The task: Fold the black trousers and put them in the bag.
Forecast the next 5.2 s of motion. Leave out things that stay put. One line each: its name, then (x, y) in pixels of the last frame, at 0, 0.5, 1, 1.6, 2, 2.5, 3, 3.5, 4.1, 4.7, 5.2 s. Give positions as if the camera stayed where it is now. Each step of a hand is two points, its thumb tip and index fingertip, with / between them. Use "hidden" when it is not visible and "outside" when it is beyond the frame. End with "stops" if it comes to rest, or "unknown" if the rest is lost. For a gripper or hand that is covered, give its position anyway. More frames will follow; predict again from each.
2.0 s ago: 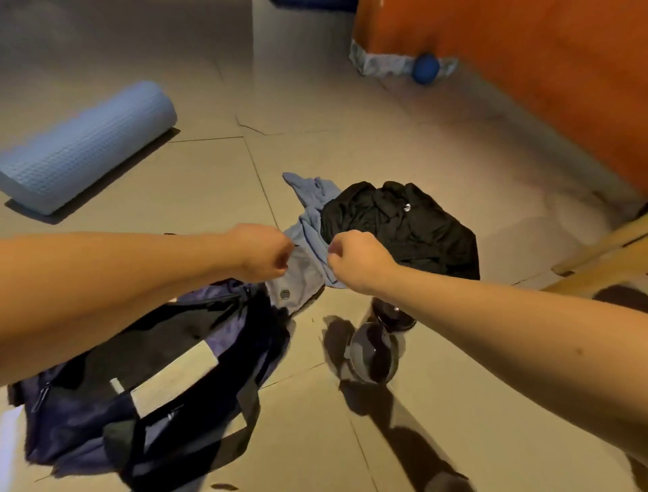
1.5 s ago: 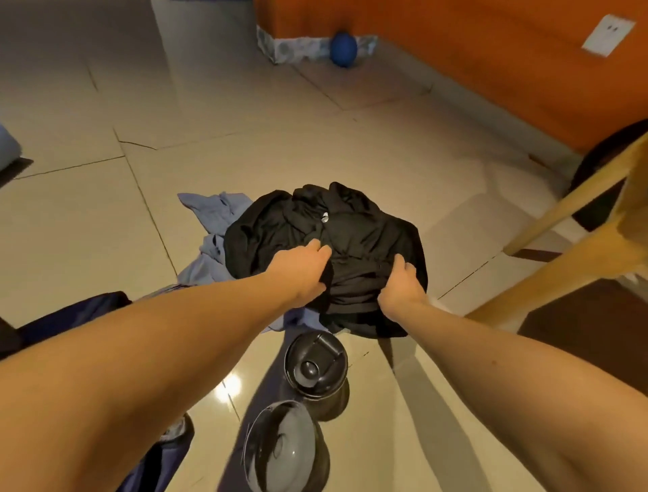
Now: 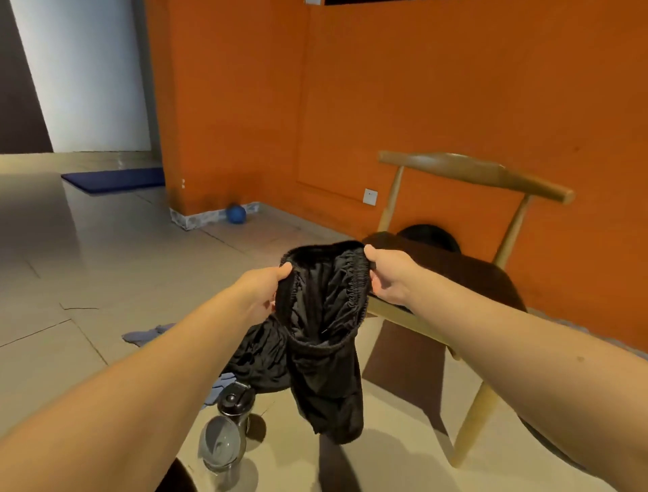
black shorts with reflective stripes: (324, 335) (332, 366) (346, 382) (337, 372) (333, 354) (337, 341) (333, 351) (340, 392) (337, 341) (345, 353) (359, 360)
left hand: (294, 265)/(294, 277) (283, 304)/(295, 302) (316, 322)/(315, 320) (330, 313)/(331, 328) (320, 290)/(320, 301) (317, 296)/(332, 309) (292, 313)/(288, 325) (356, 349)/(353, 343) (320, 296)/(320, 301) (308, 296)/(309, 318) (346, 347)/(350, 336)
right hand: (361, 249)/(360, 257) (387, 309)/(368, 316) (355, 313)/(344, 314) (367, 331)/(368, 323) (350, 335)/(356, 328) (361, 332)/(378, 328) (382, 325)/(373, 333) (371, 310)/(361, 325) (342, 355)/(349, 318) (380, 321)/(370, 323) (372, 316)/(359, 321)

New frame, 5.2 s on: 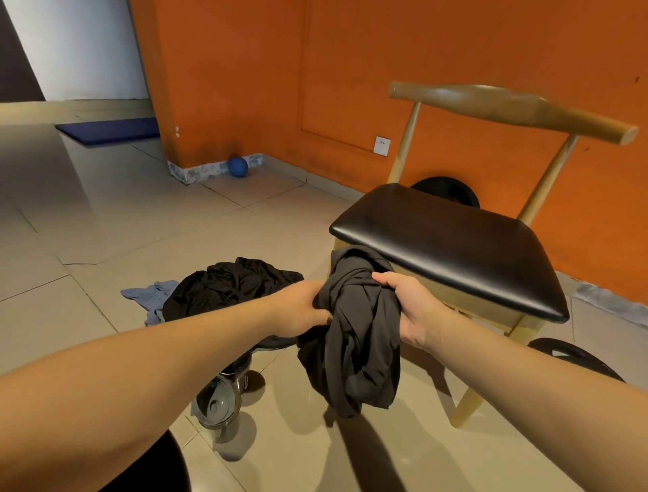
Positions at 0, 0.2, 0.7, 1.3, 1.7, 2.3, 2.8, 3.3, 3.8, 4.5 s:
black shorts with reflective stripes: (354, 330) (351, 330) (349, 345) (335, 344) (339, 362) (338, 361) (321, 361) (332, 358) (377, 374) (334, 379)
left hand: (341, 314)/(346, 301) (322, 280)/(331, 287) (300, 277)/(286, 283) (299, 301)/(308, 303) (333, 308)/(322, 294) (340, 294)/(339, 285) (299, 264)/(311, 253) (272, 271)/(285, 268) (350, 351)/(335, 336) (286, 294)/(295, 288)
right hand: (372, 280)/(358, 285) (384, 280)/(374, 286) (373, 283)/(363, 293) (373, 276)/(369, 268) (366, 290)/(351, 272) (369, 318)/(378, 297) (404, 335)/(416, 339) (397, 305)/(396, 305) (381, 276)/(374, 283) (438, 316)/(436, 325)

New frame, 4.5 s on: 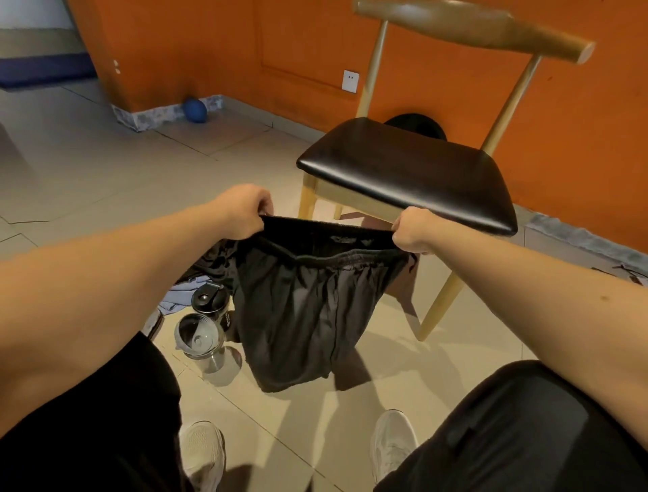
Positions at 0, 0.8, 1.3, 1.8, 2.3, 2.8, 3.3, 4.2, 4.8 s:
black shorts with reflective stripes: (309, 299) (318, 295) (313, 286) (320, 281) (320, 299) (316, 274) (321, 282) (313, 280) (317, 299)
left hand: (256, 225)/(265, 218) (265, 229)/(271, 214) (276, 223)/(265, 229) (267, 234)/(283, 238) (256, 214)/(250, 240) (257, 212)/(252, 233) (290, 226)/(278, 227) (273, 211)/(270, 214) (303, 256)/(287, 263)
right hand: (403, 235)/(401, 245) (390, 232)/(397, 249) (396, 221)/(390, 240) (357, 205)/(352, 210) (391, 237)/(388, 232) (392, 229)/(382, 250) (378, 217)/(383, 214) (385, 226)/(391, 227) (384, 216)/(379, 207)

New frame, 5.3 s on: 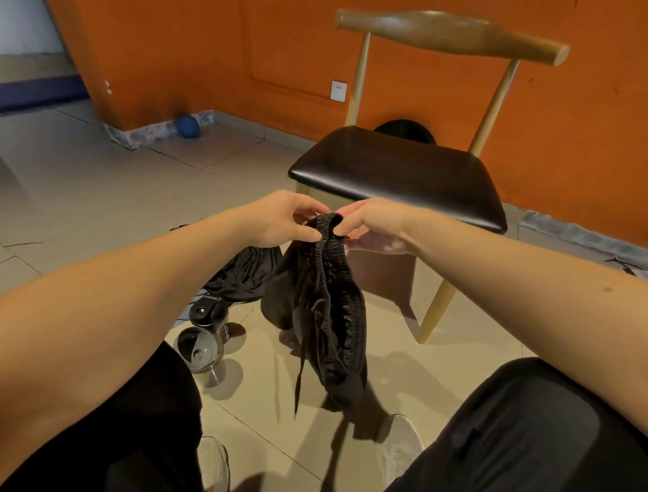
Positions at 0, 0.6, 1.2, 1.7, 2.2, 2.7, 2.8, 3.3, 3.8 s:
black shorts with reflective stripes: (324, 304) (307, 299) (331, 242) (365, 193) (385, 183) (394, 191) (392, 197) (402, 198) (407, 165)
left hand: (321, 237)/(329, 210) (318, 222)/(313, 214) (293, 144)/(289, 129) (327, 62)/(306, 54) (342, 57)/(326, 51) (358, 94)/(343, 89) (358, 106)/(348, 105) (369, 124)/(362, 115) (435, 149)/(432, 144)
right hand: (337, 237)/(323, 230) (355, 296)/(363, 295) (424, 185)/(424, 186) (502, 69)/(496, 77) (493, 68)/(496, 74) (473, 101)/(484, 95) (470, 112)/(478, 110) (461, 138)/(470, 133) (479, 163)/(486, 178)

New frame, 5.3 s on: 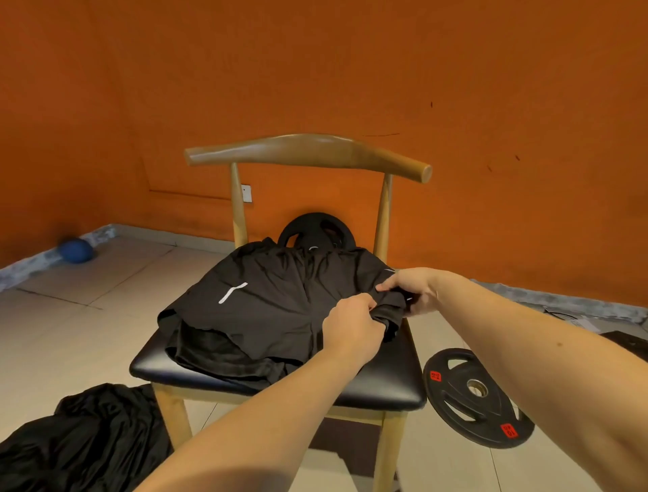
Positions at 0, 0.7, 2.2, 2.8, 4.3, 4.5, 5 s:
black shorts with reflective stripes: (283, 309) (249, 313) (236, 308) (252, 342) (269, 308) (266, 306) (284, 302)
left hand: (372, 316)/(375, 301) (242, 284)/(246, 286) (220, 377)/(229, 328) (230, 397)/(241, 384) (261, 254)/(258, 258) (242, 252)/(226, 251) (257, 283)/(223, 287)
right hand: (376, 294)/(377, 294) (241, 249)/(246, 244) (292, 380)/(270, 356) (307, 441)/(288, 387) (289, 283)/(295, 267) (289, 283)/(296, 266) (313, 293)/(328, 299)

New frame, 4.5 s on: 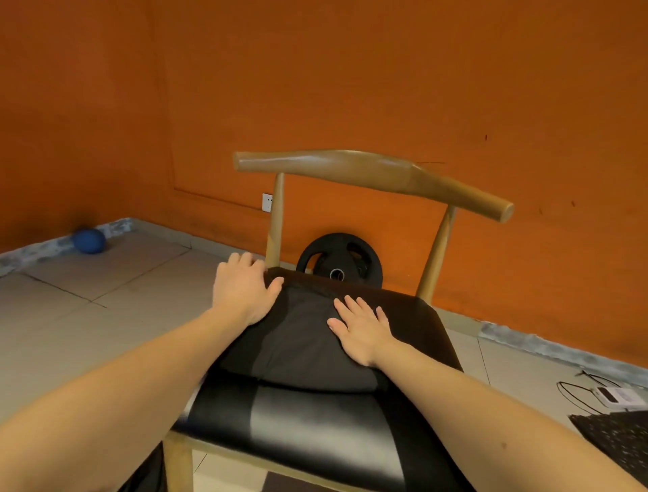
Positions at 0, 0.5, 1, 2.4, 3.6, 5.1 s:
black shorts with reflective stripes: (302, 340) (324, 338) (297, 364) hidden hidden hidden
left hand: (283, 274)/(263, 269) (296, 313)/(254, 310) (266, 330)/(250, 349) unknown
right hand: (331, 316)/(338, 296) (361, 333)/(375, 341) (339, 349)/(350, 356) unknown

